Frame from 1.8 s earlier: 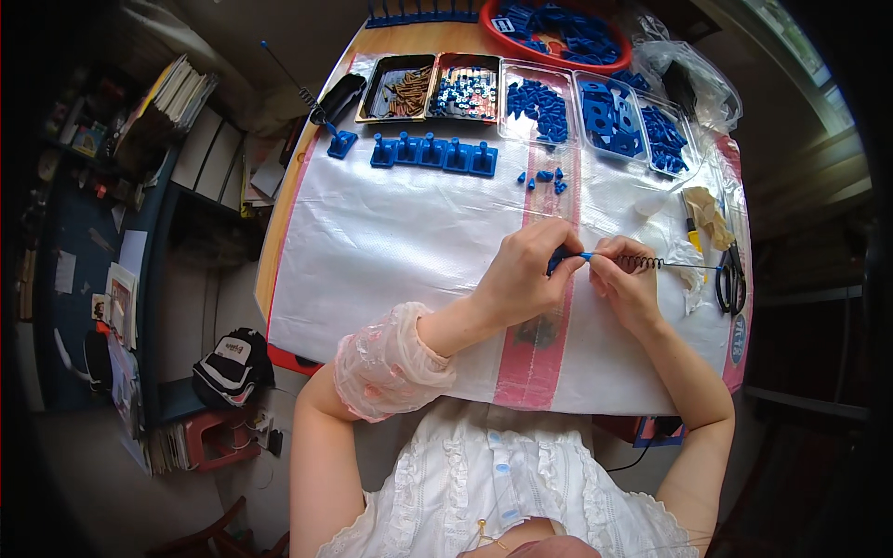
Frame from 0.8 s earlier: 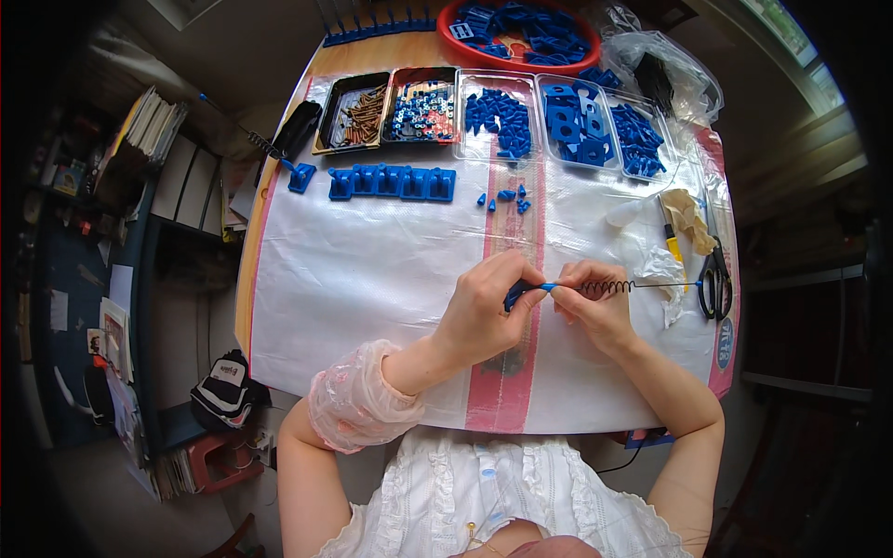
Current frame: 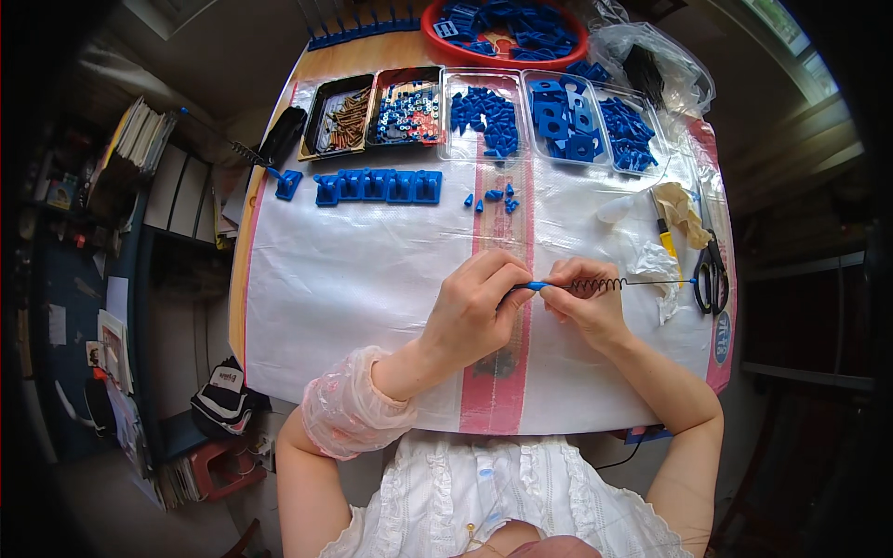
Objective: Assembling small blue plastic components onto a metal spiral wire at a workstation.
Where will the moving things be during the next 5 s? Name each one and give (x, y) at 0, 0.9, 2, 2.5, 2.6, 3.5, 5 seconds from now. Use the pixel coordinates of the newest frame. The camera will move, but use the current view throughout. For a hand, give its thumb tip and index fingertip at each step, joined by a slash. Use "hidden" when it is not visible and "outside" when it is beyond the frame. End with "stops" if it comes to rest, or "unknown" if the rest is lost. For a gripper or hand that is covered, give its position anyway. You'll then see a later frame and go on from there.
black spiral wire antenna with blue base: (590, 285) (589, 283) (593, 271) (596, 263) (595, 263) (594, 271) (583, 266)
left hand: (523, 290)/(525, 282) (522, 290)/(524, 280) (536, 300)/(525, 250) (532, 289)/(523, 249) (531, 278)/(523, 253) (499, 235)/(533, 259) (526, 284)/(524, 291)
right hand: (543, 291)/(549, 289) (542, 289)/(545, 288) (553, 272)/(557, 284) (559, 263)/(560, 274) (558, 264)/(559, 272) (552, 270)/(548, 266) (548, 276)/(543, 271)

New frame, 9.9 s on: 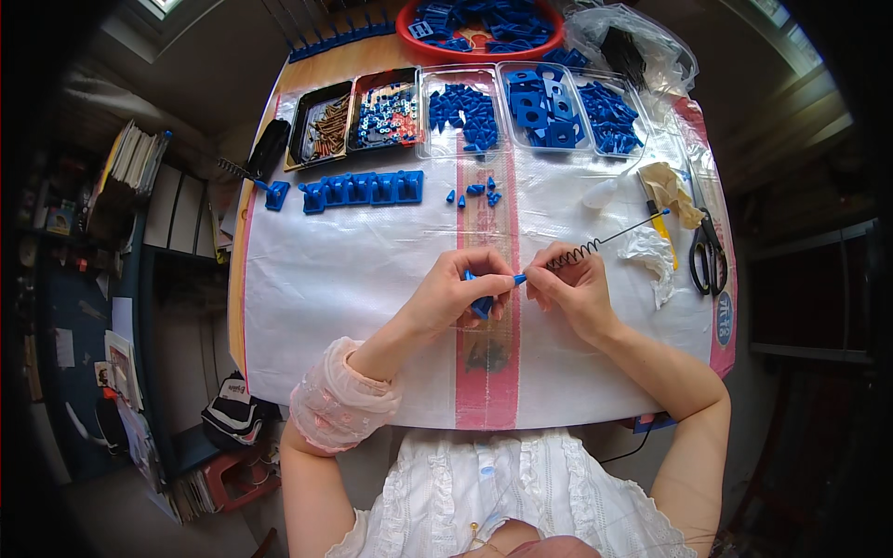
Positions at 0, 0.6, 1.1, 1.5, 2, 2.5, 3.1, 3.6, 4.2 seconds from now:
left hand: (512, 282)/(508, 285) (513, 278)/(517, 289) (514, 279)/(517, 287) (513, 279)/(516, 288) (512, 278)/(516, 288) (516, 281)/(516, 287) (511, 272)/(518, 281) (510, 279)/(511, 263) (507, 277)/(506, 269)

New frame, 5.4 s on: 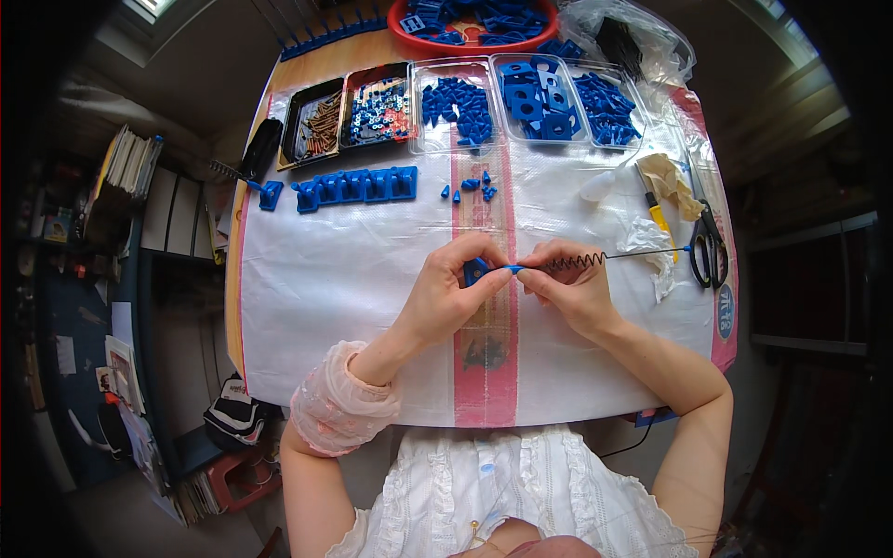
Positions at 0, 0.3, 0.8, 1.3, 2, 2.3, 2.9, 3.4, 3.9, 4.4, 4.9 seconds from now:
black spiral wire antenna with blue base: (572, 262) (573, 262) (571, 268) (570, 266) (571, 262) (570, 263) (571, 253) (568, 241) (568, 240) (527, 186) (479, 168)
left hand: (507, 277)/(501, 274) (506, 278)/(501, 275) (502, 275)/(499, 275) (501, 272)/(499, 275) (504, 273)/(500, 275) (505, 273)/(500, 275) (506, 280)/(505, 275) (510, 280)/(514, 276) (510, 278)/(515, 277) (493, 251)/(517, 260) (476, 228)/(504, 221)
right hand: (522, 276)/(521, 267) (522, 277)/(520, 268) (520, 280)/(521, 272) (520, 279)/(519, 269) (520, 279)/(519, 268) (520, 277)/(518, 268) (522, 272)/(521, 264) (531, 259)/(523, 262) stops

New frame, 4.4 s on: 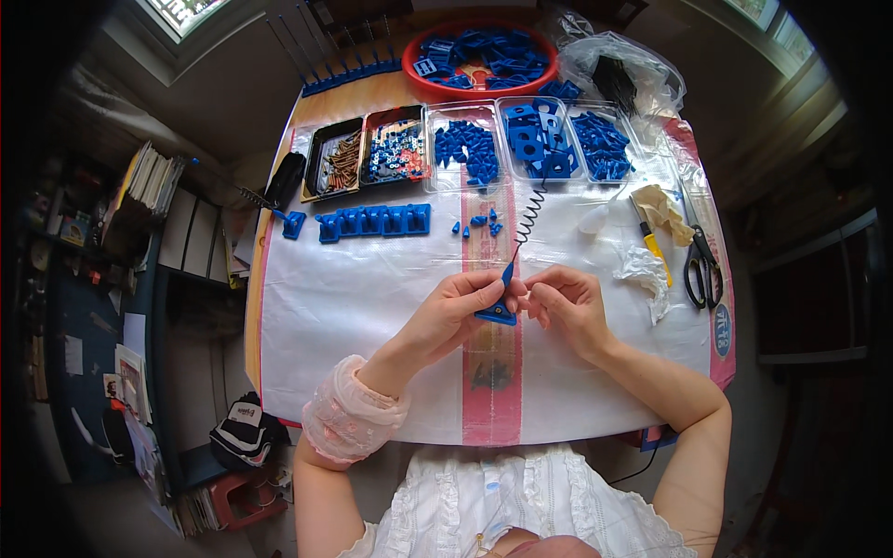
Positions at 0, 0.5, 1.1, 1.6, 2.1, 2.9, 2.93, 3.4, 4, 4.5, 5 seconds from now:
black spiral wire antenna with blue base: (527, 222) (486, 206) (496, 209) (489, 209) (482, 209) (481, 209) (481, 209) (471, 206) (461, 214) (461, 231) (462, 227)
left hand: (498, 280)/(519, 288) (482, 260)/(508, 254) (492, 273)/(509, 263) (492, 271)/(510, 258) (492, 272)/(509, 257) (496, 273)/(512, 263) (496, 274)/(513, 263) (496, 273)/(511, 262) (499, 279)/(511, 263) (499, 279)/(517, 269) (501, 278)/(517, 269)
right hand: (536, 289)/(525, 287) (536, 288)/(523, 286) (536, 288)/(523, 286) (535, 289)/(522, 287) (534, 290)/(521, 288) (533, 291)/(522, 290) (532, 291)/(523, 290) (534, 293)/(523, 287) (526, 308)/(515, 278) (540, 305)/(523, 283) (532, 308)/(524, 284)

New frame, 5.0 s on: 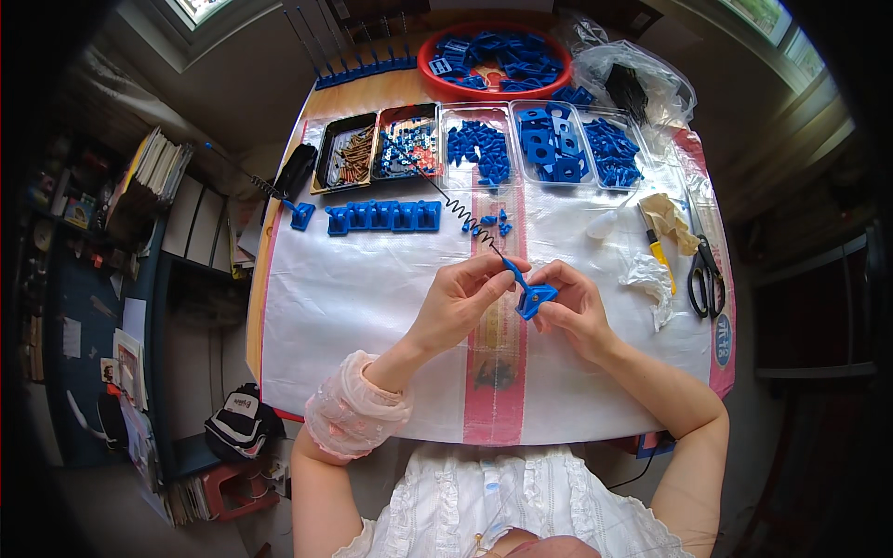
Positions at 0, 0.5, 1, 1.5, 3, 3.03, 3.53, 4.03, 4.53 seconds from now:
black spiral wire antenna with blue base: (473, 225) (473, 228) (481, 223) (487, 221) (489, 226) (487, 227) (502, 220) stops
left hand: (510, 278)/(526, 269) (511, 280)/(521, 278) (491, 259)/(519, 269) (511, 282)/(528, 273) (513, 282)/(517, 277) (513, 283)/(517, 277) (511, 278)/(525, 276) (513, 283)/(522, 274) (519, 294)/(521, 272)
right hand: (539, 308)/(532, 285) (523, 320)/(529, 291) (525, 320)/(530, 293) (523, 323)/(529, 293) (524, 323)/(524, 293) (523, 323)/(523, 294) (529, 323)/(525, 293) (529, 325)/(522, 294) (521, 322)/(522, 291)

